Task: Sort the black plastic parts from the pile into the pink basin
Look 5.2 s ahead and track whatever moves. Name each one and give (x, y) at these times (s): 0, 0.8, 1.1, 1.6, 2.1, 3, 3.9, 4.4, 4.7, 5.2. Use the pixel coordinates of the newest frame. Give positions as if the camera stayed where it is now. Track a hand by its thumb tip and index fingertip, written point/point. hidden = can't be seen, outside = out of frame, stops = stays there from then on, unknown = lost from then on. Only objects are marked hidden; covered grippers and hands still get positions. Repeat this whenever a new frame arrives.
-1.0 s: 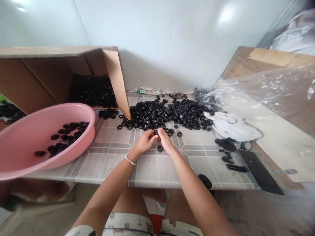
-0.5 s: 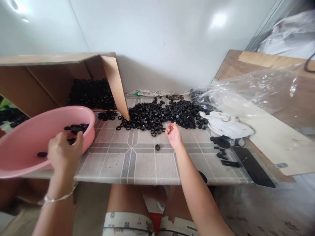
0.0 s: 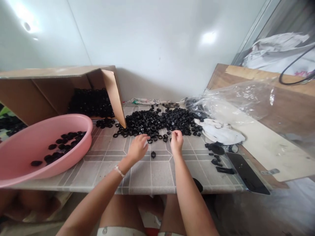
black plastic ring: hidden (145, 142) (139, 137) (148, 143) (147, 141) (150, 142) (146, 140) (143, 138) stops
left hand: (146, 143)/(149, 139) (150, 141)/(150, 142) (141, 138)/(139, 134) (146, 147)/(150, 138) (148, 144)/(147, 138) (149, 141)/(149, 141) (145, 138)/(144, 139) stops
right hand: (173, 133)/(172, 134) (169, 138)/(171, 139) (166, 135)/(167, 134) (148, 144)/(147, 141) (150, 142)/(149, 139) (156, 136)/(153, 141) (156, 136)/(152, 138) (156, 135)/(154, 141) stops

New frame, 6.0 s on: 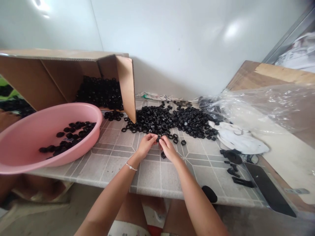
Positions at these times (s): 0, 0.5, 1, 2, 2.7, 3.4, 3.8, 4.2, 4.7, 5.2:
black plastic ring: (158, 138) (162, 139) (161, 138) (160, 138) (125, 129) hidden hidden hidden hidden hidden
black plastic ring: hidden hidden hidden hidden hidden (159, 138) (160, 140) (164, 145) (161, 139) (157, 137)
left hand: (158, 136)/(157, 138) (163, 143)/(163, 137) (162, 140)/(161, 140) (161, 140)/(160, 139) (124, 131)/(121, 126) (154, 142)/(156, 139) (159, 144)/(161, 143) (163, 150)/(168, 143) (162, 144)/(163, 139) (161, 140)/(159, 136)
right hand: (159, 140)/(159, 143) (164, 136)/(163, 143) (162, 140)/(161, 143) (162, 138)/(161, 143) (178, 132)/(169, 139) (186, 134)/(184, 133) (185, 137)/(186, 131) (185, 136)/(184, 131) (184, 135)/(182, 129) (162, 137)/(161, 134)

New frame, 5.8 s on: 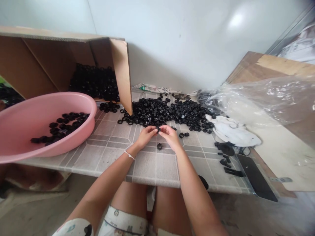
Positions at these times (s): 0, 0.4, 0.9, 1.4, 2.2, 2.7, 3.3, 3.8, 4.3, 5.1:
black plastic ring: (158, 130) (157, 130) (157, 131) (156, 130) (155, 130) (158, 130) (155, 130) (124, 117) (81, 119) hidden
left hand: (159, 131)/(158, 131) (158, 133)/(158, 131) (156, 132)/(158, 131) (156, 130)/(156, 129) (156, 130)/(154, 129) (158, 130)/(158, 134) (154, 128)/(154, 127) (125, 121)/(123, 115) (90, 119)/(86, 111) (147, 133)/(152, 130)
right hand: (159, 133)/(160, 129) (159, 134)/(159, 131) (157, 133)/(158, 134) (165, 127)/(159, 131) (165, 127)/(160, 131) (159, 131)/(159, 136) (162, 127)/(157, 133) (170, 124)/(163, 131) (175, 124)/(163, 132) (178, 129)/(177, 125)

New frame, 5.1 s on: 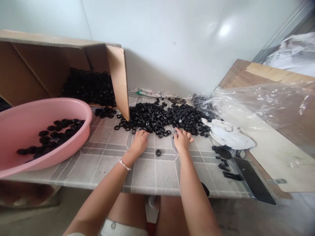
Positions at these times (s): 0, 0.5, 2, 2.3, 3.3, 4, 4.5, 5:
black plastic ring: hidden (137, 142) (148, 139) (150, 141) (151, 139) (152, 141) (152, 139) (154, 138)
left hand: (145, 139)/(150, 135) (139, 145)/(141, 138) (151, 141)/(150, 139) (153, 143)/(151, 140) (151, 137)/(149, 141) (152, 138)/(150, 143) (150, 135)/(152, 141) (153, 139)/(154, 138)
right hand: (176, 134)/(175, 129) (181, 133)/(179, 130) (151, 142)/(150, 139) (152, 141)/(153, 143) (154, 140)/(153, 136) (153, 140)/(153, 141) (154, 140)/(154, 139) (155, 139)/(154, 140)

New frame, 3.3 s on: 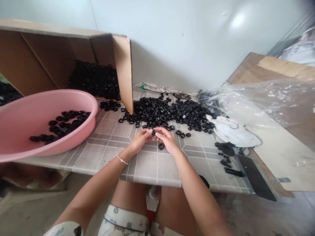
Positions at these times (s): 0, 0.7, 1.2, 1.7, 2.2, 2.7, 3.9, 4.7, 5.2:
black plastic ring: (154, 132) (154, 134) (154, 132) (156, 132) (156, 132) (154, 133) (120, 125) hidden hidden
black plastic ring: hidden hidden hidden hidden hidden hidden hidden (145, 127) (153, 130)
left hand: (153, 130)/(151, 134) (154, 131)/(152, 136) (152, 128)/(154, 134) (155, 132)/(156, 132) (157, 136)/(156, 132) (153, 130)/(153, 138) (119, 128)/(115, 121) (146, 130)/(146, 126) (152, 130)/(154, 129)
right hand: (157, 133)/(155, 129) (155, 133)/(155, 134) (156, 133)/(156, 133) (158, 132)/(157, 134) (158, 131)/(157, 136) (155, 135)/(154, 134) (177, 126)/(176, 131) (179, 129)/(178, 125) (174, 129)/(173, 125)

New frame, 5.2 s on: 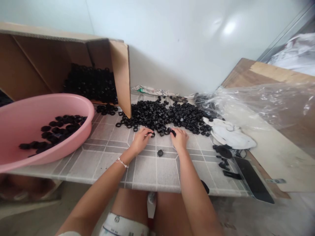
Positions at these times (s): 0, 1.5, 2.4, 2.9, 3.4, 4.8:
left hand: (151, 135)/(153, 133) (157, 137)/(155, 137) (153, 132)/(154, 137) (157, 138)/(156, 138) (157, 138)/(156, 138) (154, 133)/(156, 134)
right hand: (173, 132)/(172, 129) (157, 138)/(156, 137) (157, 137)/(157, 134) (158, 135)/(158, 139) (157, 138)/(157, 137) (231, 197)/(230, 173)

